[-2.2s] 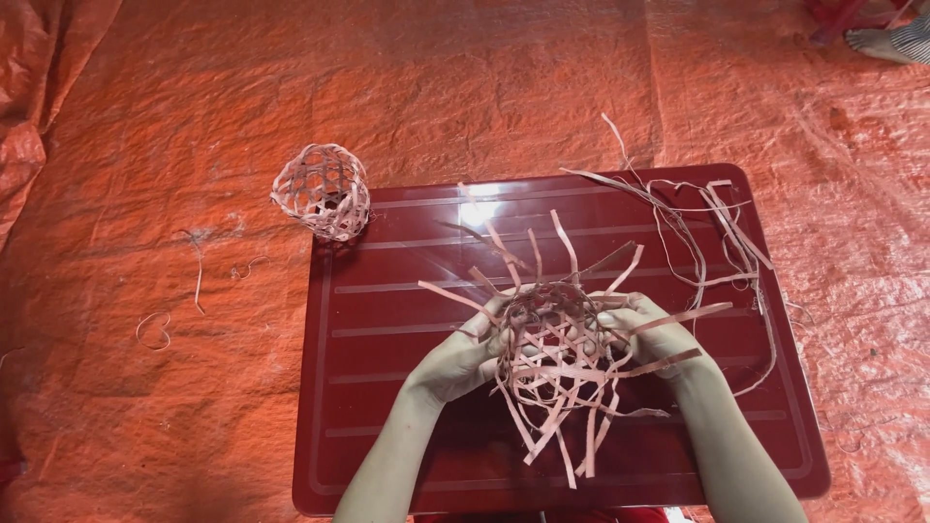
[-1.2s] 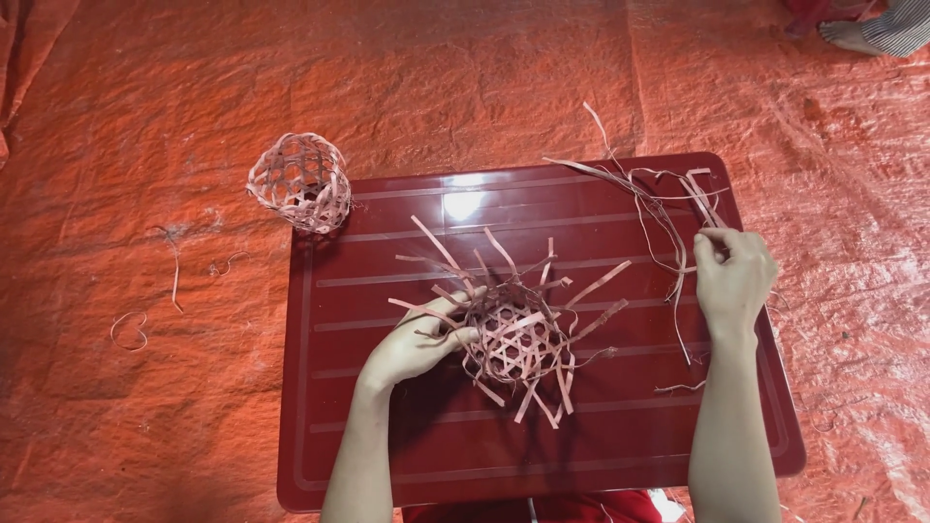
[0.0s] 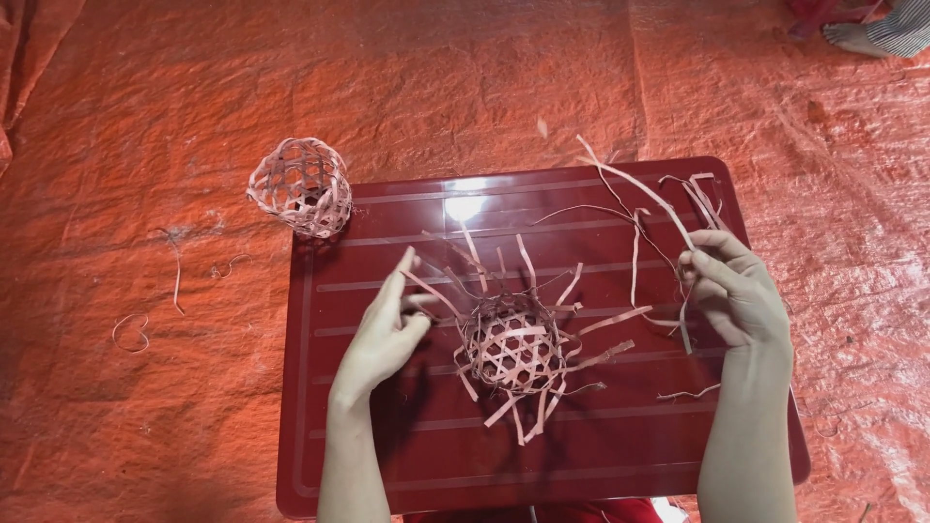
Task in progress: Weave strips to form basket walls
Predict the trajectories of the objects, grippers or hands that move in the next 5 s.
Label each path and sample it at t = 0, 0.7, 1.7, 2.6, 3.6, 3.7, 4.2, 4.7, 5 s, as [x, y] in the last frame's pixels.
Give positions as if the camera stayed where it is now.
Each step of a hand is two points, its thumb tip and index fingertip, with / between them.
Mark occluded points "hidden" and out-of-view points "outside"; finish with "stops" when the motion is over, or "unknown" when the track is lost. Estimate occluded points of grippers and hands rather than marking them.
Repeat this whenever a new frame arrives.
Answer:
long pink weaving strip: [668, 211] [544, 353] [583, 276] [533, 347] [537, 355] [551, 319] [529, 299] [537, 308] [539, 240]
left hand: [419, 318]/[411, 249] [447, 329]/[444, 292] [453, 298]/[444, 277] [433, 316]/[435, 297] [458, 311]/[453, 291] [473, 319]/[462, 286] [437, 307]/[451, 274] [440, 313]/[469, 286] [399, 308]/[423, 270]
right hand: [694, 260]/[693, 241] [637, 348]/[628, 346] [656, 299]/[653, 295] [633, 364]/[623, 354] [635, 343]/[622, 335] [637, 320]/[627, 309] [601, 325]/[587, 318] [615, 321]/[599, 312] [637, 306]/[622, 288]

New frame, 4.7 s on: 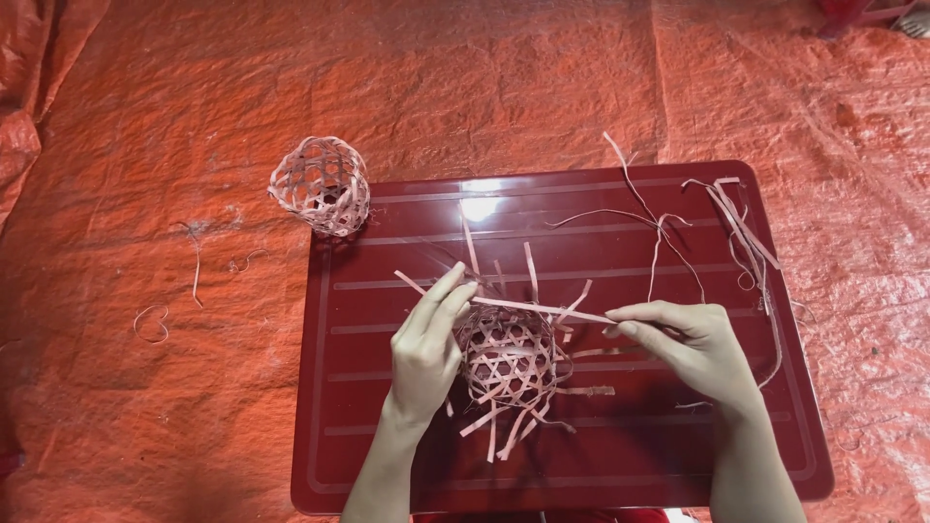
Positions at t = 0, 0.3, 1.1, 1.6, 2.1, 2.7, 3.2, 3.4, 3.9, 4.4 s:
unfinished woven basket with loose spokes: [507, 354] [507, 354] [507, 354] [507, 354] [507, 354] [507, 354] [499, 358] [499, 366] [500, 365] [467, 309]
long pink weaving strip: [545, 309] [549, 240] [568, 253] [559, 261] [732, 169] [742, 231] [662, 170] [720, 180] [743, 183] [750, 278]
left hand: [447, 312]/[477, 285] [407, 306]/[431, 268] [440, 313]/[446, 286] [425, 302]/[428, 266] [429, 333]/[422, 282] [385, 293]/[392, 268] [427, 329]/[455, 301] [449, 343]/[474, 312] [469, 326]/[481, 305] [403, 304]/[431, 283]
right hand: [625, 323]/[609, 314] [648, 308]/[633, 290] [685, 269]/[670, 233] [698, 277]/[660, 242] [708, 266]/[721, 254] [639, 303]/[623, 285] [612, 323]/[586, 313] [606, 318]/[583, 308] [623, 301]/[609, 292] [672, 344]/[682, 314]

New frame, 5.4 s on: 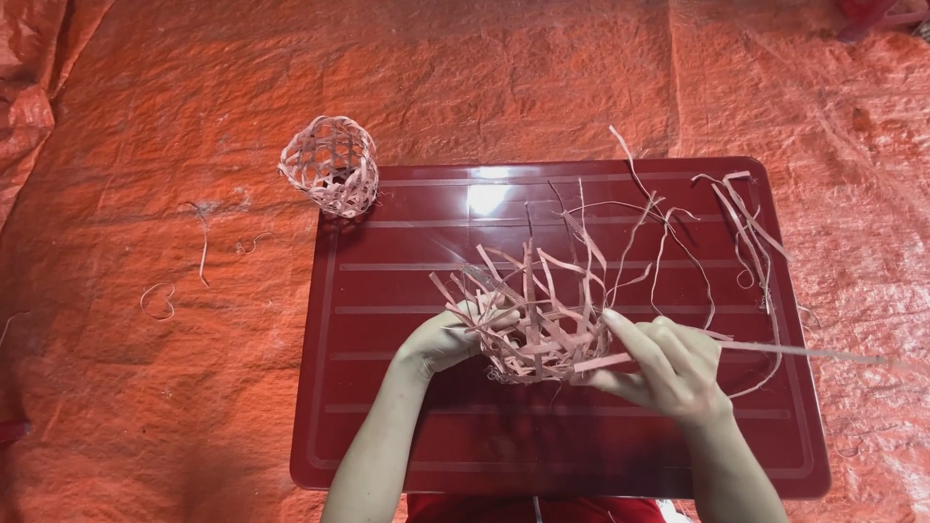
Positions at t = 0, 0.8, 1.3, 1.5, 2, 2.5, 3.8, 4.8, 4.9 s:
unfinished woven basket with loose spokes: [541, 328] [566, 302] [561, 311] [561, 314] [560, 310] [563, 316] [572, 330] stops
long pink weaving strip: [763, 347] [764, 335] [748, 306] [756, 305] [791, 351] [813, 343] [780, 314] [764, 336] [764, 341]
left hand: [496, 317]/[507, 301] [431, 270]/[390, 241] [575, 366]/[540, 317] [576, 366]/[549, 324] [575, 354]/[566, 334] [574, 353]/[584, 346] [584, 369]/[599, 360] [591, 367]/[603, 358] [587, 362]/[601, 352]
right hand: [589, 373]/[605, 314] [596, 362]/[619, 313] [586, 367]/[608, 319] [587, 367]/[609, 320] [669, 357]/[637, 323] [657, 323]/[652, 320] [654, 315]/[640, 309] [641, 337]/[618, 332] [635, 337]/[614, 331]

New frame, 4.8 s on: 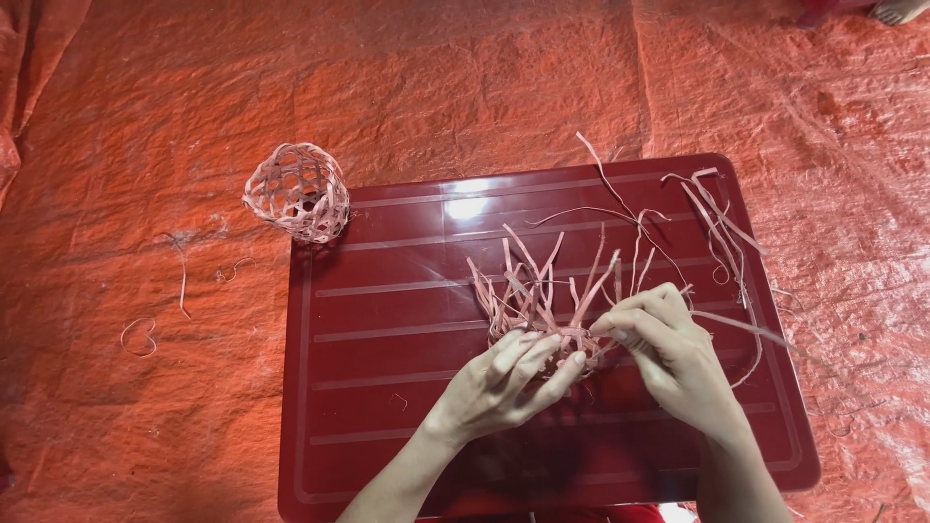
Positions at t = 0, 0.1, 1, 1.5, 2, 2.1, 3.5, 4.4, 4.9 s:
unfinished woven basket with loose spokes: [549, 334] [548, 334] [553, 340] [553, 338] [551, 338] [551, 338] [547, 322] [538, 314] [522, 300]
long pink weaving strip: [734, 323] [734, 327] [740, 373] [740, 353] [734, 341] [733, 342] [711, 369] [705, 352] [726, 313]
left hand: [572, 365]/[580, 356] [567, 361]/[578, 350] [575, 382]/[573, 337] [572, 378]/[572, 334] [586, 411]/[551, 311] [584, 413]/[548, 309] [568, 380]/[561, 320] [566, 360]/[551, 321] [544, 345]/[527, 303]
right hand: [617, 332]/[595, 329] [612, 332]/[591, 328] [588, 345]/[582, 331] [589, 330]/[595, 323] [573, 349]/[578, 339] [571, 351]/[576, 341] [569, 343]/[574, 325] [564, 330]/[566, 328] [600, 334]/[602, 322]

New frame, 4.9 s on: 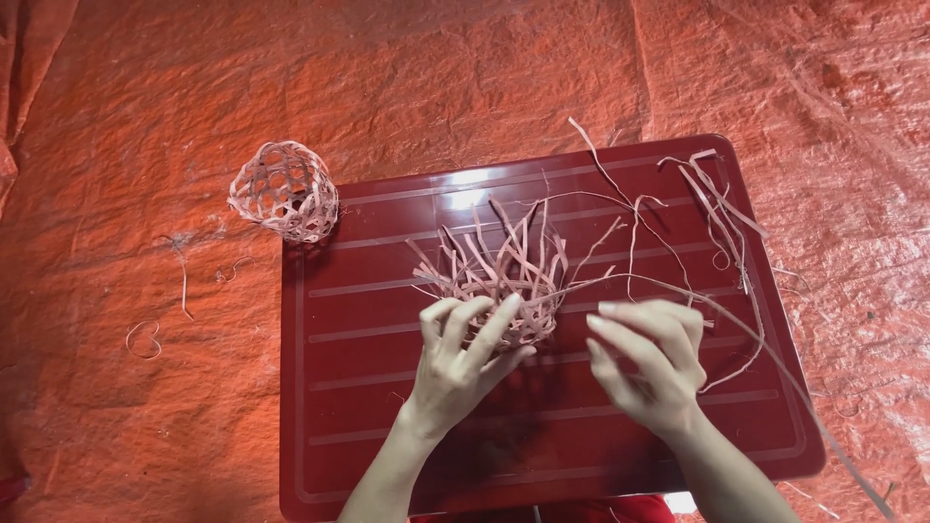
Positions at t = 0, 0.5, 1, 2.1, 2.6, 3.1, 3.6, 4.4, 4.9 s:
unfinished woven basket with loose spokes: [509, 301] [534, 311] [533, 315] [527, 306] [526, 301] [530, 303] [536, 311] [532, 328] [527, 327]
long pink weaving strip: [719, 309] [684, 308] [686, 361] [694, 308] [719, 304] [729, 313] [716, 342] [701, 332] [707, 329]
left hand: [533, 346]/[512, 304] [534, 357]/[514, 296] [545, 360]/[550, 317] [530, 339]/[530, 293] [524, 336]/[531, 295] [532, 341]/[539, 298] [561, 358]/[524, 301] [534, 355]/[534, 315] [542, 351]/[545, 325]
right hand: [588, 336]/[589, 323] [593, 312]/[587, 303] [590, 308]/[575, 281] [581, 314]/[582, 286] [579, 292]/[580, 287] [575, 303]/[565, 291] [572, 325]/[575, 316] [573, 346]/[559, 342] [557, 346]/[564, 342]

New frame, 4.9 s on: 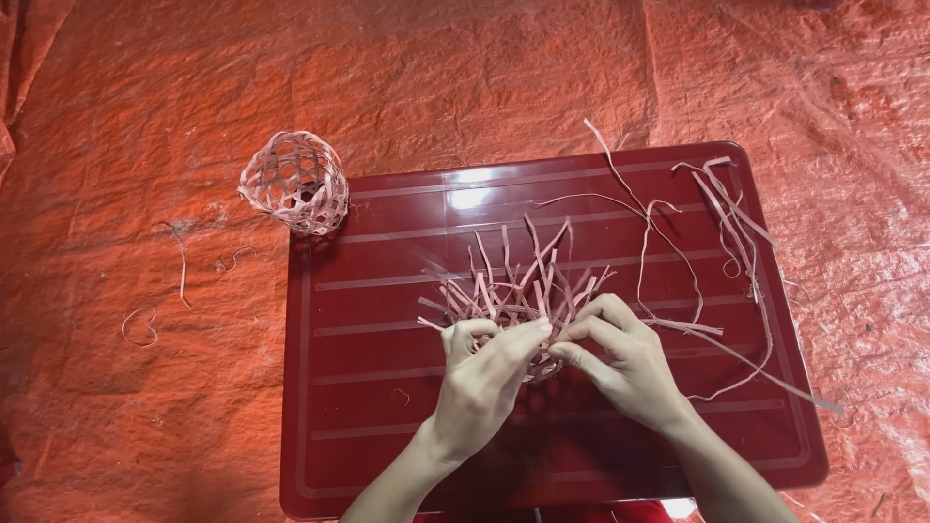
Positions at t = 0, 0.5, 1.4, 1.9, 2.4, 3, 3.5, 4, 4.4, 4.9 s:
unfinished woven basket with loose spokes: [526, 328] [537, 324] [538, 329] [526, 324] [522, 315] [522, 314] [520, 310] [531, 319] [531, 326] [518, 323]
long pink weaving strip: [705, 337] [725, 331] [739, 263] [728, 284] [711, 302] [713, 315] [745, 331] [723, 375] [687, 416] [709, 371]
left hand: [541, 353]/[545, 327] [559, 359]/[581, 329] [560, 367]/[532, 309] [554, 366]/[514, 300] [546, 350]/[525, 301] [544, 344]/[542, 305] [536, 342]/[537, 299] [552, 353]/[567, 319] [556, 353]/[579, 330] [545, 350]/[556, 315]
right hand: [555, 349]/[562, 345] [572, 337]/[577, 335] [562, 350]/[564, 311] [549, 364]/[551, 301] [550, 339]/[553, 306] [566, 338]/[569, 301] [591, 327]/[574, 316] [596, 309]/[574, 277] [584, 324]/[569, 301] [602, 294]/[578, 312]

